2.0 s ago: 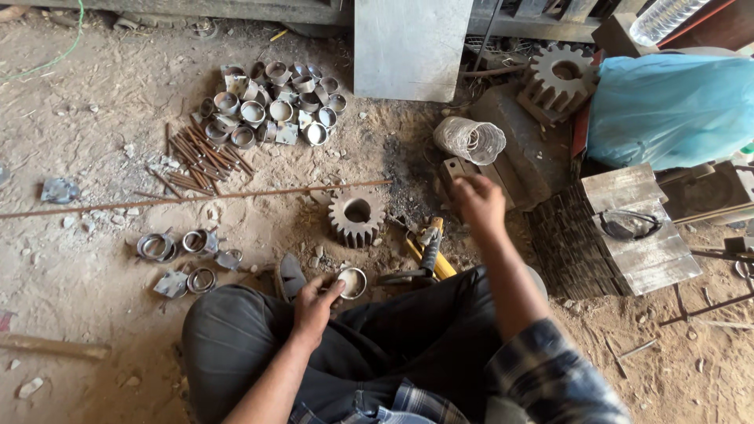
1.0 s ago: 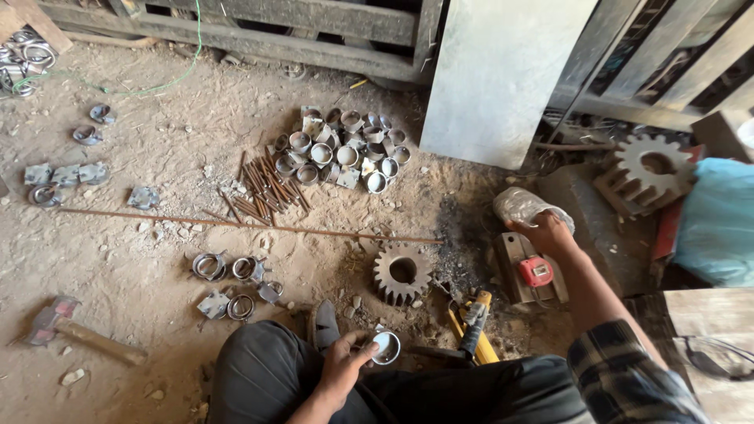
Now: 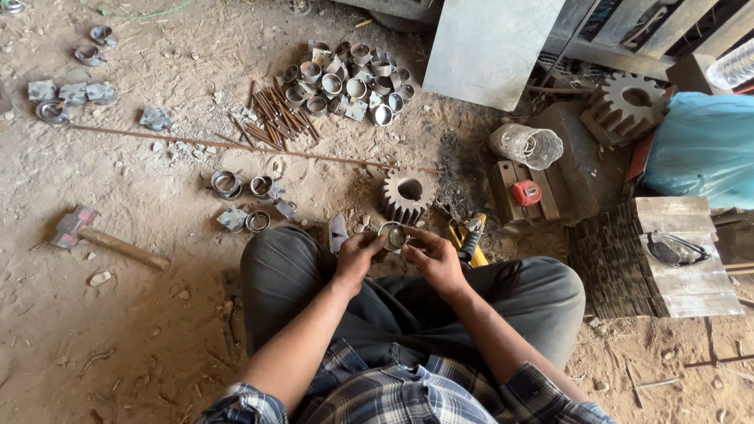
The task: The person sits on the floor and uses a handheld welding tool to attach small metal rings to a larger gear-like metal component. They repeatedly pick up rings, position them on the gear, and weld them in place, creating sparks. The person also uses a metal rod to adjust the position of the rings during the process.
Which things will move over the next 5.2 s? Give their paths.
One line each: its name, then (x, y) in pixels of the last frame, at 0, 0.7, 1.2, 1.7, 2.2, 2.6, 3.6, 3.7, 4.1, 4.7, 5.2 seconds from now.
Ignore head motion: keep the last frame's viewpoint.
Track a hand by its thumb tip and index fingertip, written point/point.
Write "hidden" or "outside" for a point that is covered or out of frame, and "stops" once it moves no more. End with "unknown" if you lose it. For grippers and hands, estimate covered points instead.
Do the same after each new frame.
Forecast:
wide metal ring sleeve: (392, 237) (391, 234) (391, 232) (396, 239) (405, 244) (412, 235) (420, 214) (421, 212) (424, 204) (418, 224) (406, 235)
thin small metal ring: (396, 237) (394, 235) (391, 233) (396, 240) (405, 245) (412, 236) hidden hidden hidden (418, 225) (406, 236)
short rusty metal rod: hidden hidden hidden hidden hidden hidden hidden hidden (363, 166) (418, 244) (405, 238)
left hand: (382, 237)/(385, 240) (382, 238)/(384, 236) (382, 236)/(385, 234) (387, 239)/(391, 238) (397, 243)/(400, 240) (384, 213)/(377, 217) (293, 133)/(286, 135) (297, 137)/(289, 142) (365, 179)/(366, 185) (415, 258)/(407, 250) (407, 248)/(407, 249)
right hand: (404, 249)/(403, 231) (404, 256)/(399, 239) (412, 253)/(411, 231) (414, 253)/(413, 231) (413, 246)/(413, 230) (421, 236)/(422, 223) unknown

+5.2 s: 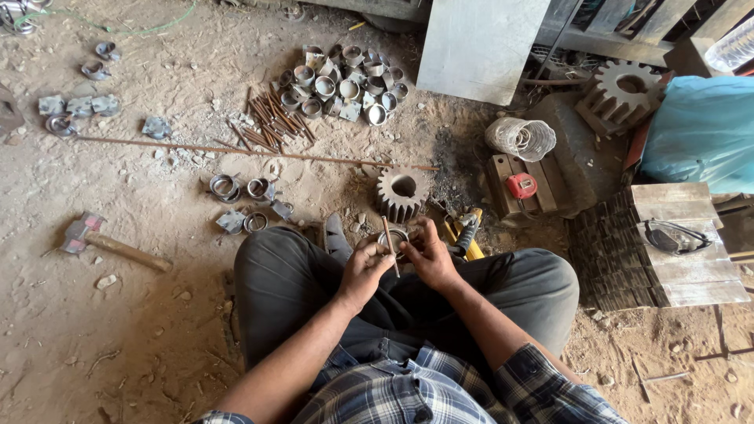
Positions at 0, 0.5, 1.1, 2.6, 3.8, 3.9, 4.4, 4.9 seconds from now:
wide metal ring sleeve: (392, 244) (390, 242) (368, 230) (370, 244) (377, 233) (376, 233) (393, 238) (383, 236)
thin small metal ring: (392, 245) (382, 239) (369, 231) (371, 245) (378, 239) (377, 239) (381, 240) (385, 241)
short rusty metal rod: (391, 246) (393, 242) (394, 245) (399, 255) (407, 250) stops
left hand: (393, 257)/(394, 258) (393, 259)/(391, 251) (360, 239)/(348, 218) (368, 243)/(361, 230) (370, 238)/(362, 223) (371, 238)/(362, 223) (382, 247)/(376, 231) (373, 238)/(368, 225)
right hand: (402, 245)/(409, 223) (395, 255)/(392, 244) (399, 259)/(399, 255) (397, 264)/(398, 254) (402, 250)/(403, 240) (402, 249)/(404, 239) (406, 248)/(409, 237) (402, 252)/(405, 244)

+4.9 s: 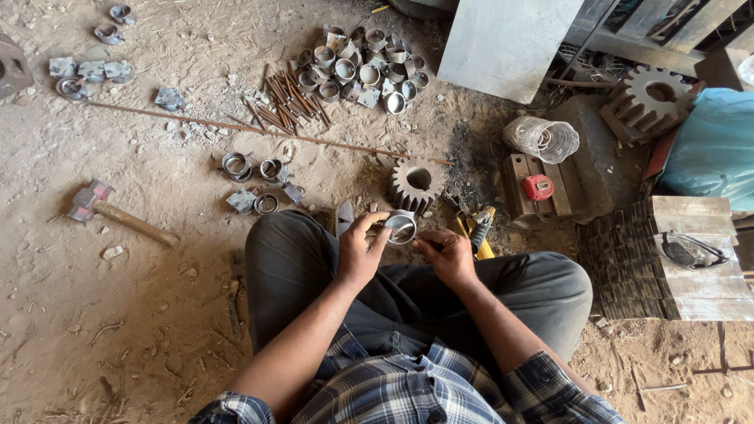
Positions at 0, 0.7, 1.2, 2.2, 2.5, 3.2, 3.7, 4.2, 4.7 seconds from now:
thin small metal ring: (401, 232) (390, 219) (391, 218) (396, 222) (398, 223) (401, 228) (398, 226) (400, 225) (395, 220)
short rusty metal rod: (421, 239) (417, 228) (418, 226) (414, 228) (414, 229) (394, 226) (391, 227) (393, 226) (391, 221)
right hand: (415, 245)/(418, 237) (423, 236)/(428, 234) (430, 232)/(431, 228) (423, 237)/(426, 233) (423, 236)/(426, 231) (419, 238)/(423, 234) (422, 234)/(423, 230) (425, 232)/(426, 230) (449, 218)/(438, 216)

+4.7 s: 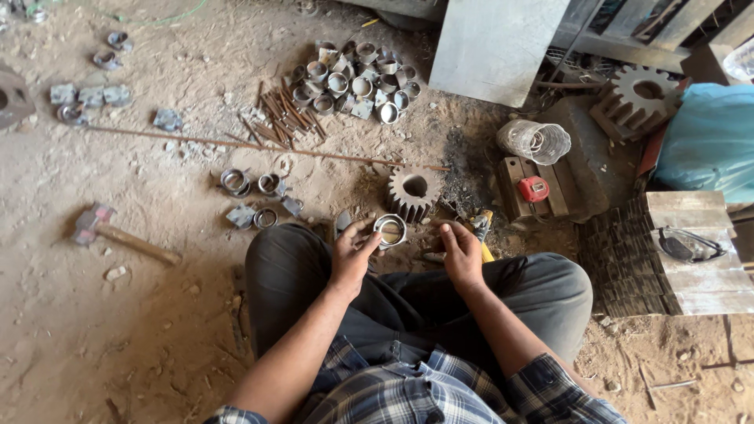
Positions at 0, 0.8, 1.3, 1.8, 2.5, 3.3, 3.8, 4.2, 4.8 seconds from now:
wide metal ring sleeve: (390, 230) (408, 195) (414, 209) (425, 226) (433, 266) (605, 225) (478, 125) (415, 195) (409, 207)
thin small metal ring: (390, 231) (403, 217) (410, 209) (425, 227) (434, 268) (600, 229) (449, 202) (415, 196) (409, 208)
short rusty metal rod: (386, 232) hidden hidden (425, 226) (435, 267) (603, 226) (450, 201) (415, 195) (408, 207)
left hand: (380, 232)/(377, 218) (401, 192)/(409, 182) (402, 217)/(405, 206) (401, 232)/(407, 222) (400, 288)/(405, 272) (574, 272)/(563, 241) (465, 127)/(462, 124) (408, 191)/(404, 188) (402, 203)/(398, 197)
right hand: (443, 226)/(433, 224) (471, 208)/(456, 206) (440, 221)/(443, 206) (448, 233)/(443, 225) (461, 287)/(460, 278) (671, 268)/(685, 258) (523, 130)/(513, 122) (432, 194)/(432, 191) (476, 211)/(483, 210)

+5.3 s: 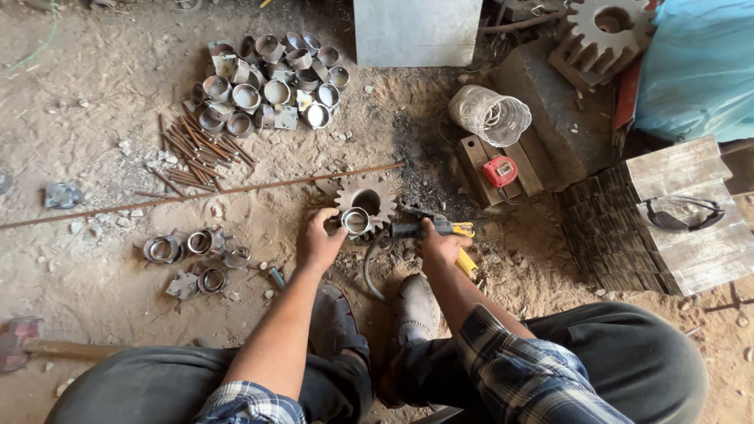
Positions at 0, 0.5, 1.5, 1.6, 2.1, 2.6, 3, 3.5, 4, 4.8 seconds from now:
yellow and black welding electrode holder: (431, 228) (427, 235) (393, 239) (393, 239) (386, 237) (382, 238) (386, 235) (383, 235) (381, 236) (384, 243)
left hand: (345, 229)/(336, 212) (323, 230)/(319, 211) (343, 231)/(337, 219) (349, 236)/(346, 221) (354, 235)/(352, 224) (353, 234)/(351, 222) (350, 231)/(349, 223) (350, 234)/(349, 223) (348, 236)/(347, 225) (347, 236)/(336, 232)
right hand: (427, 222)/(455, 236) (424, 228)/(444, 237) (395, 238)/(394, 241) (387, 244)/(394, 242) (377, 243)/(387, 240) (371, 246)/(382, 244) (376, 253)/(380, 252) (372, 244)/(382, 245) stops

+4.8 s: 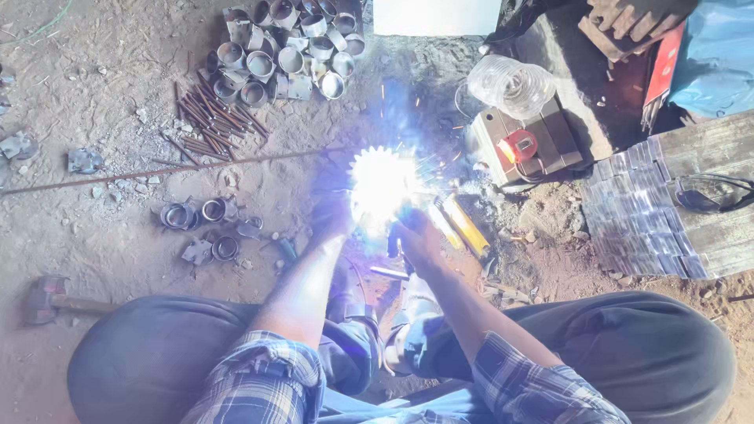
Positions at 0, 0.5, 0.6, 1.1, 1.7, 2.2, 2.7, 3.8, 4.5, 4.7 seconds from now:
left hand: (363, 208)/(351, 204) (367, 204)/(364, 194) (367, 204)/(364, 194) (366, 207)/(364, 192) (368, 207)/(359, 185) (368, 209)/(361, 181) (369, 208)/(360, 181) (369, 206)/(362, 183) (360, 191)/(352, 183) (353, 189)/(346, 182)

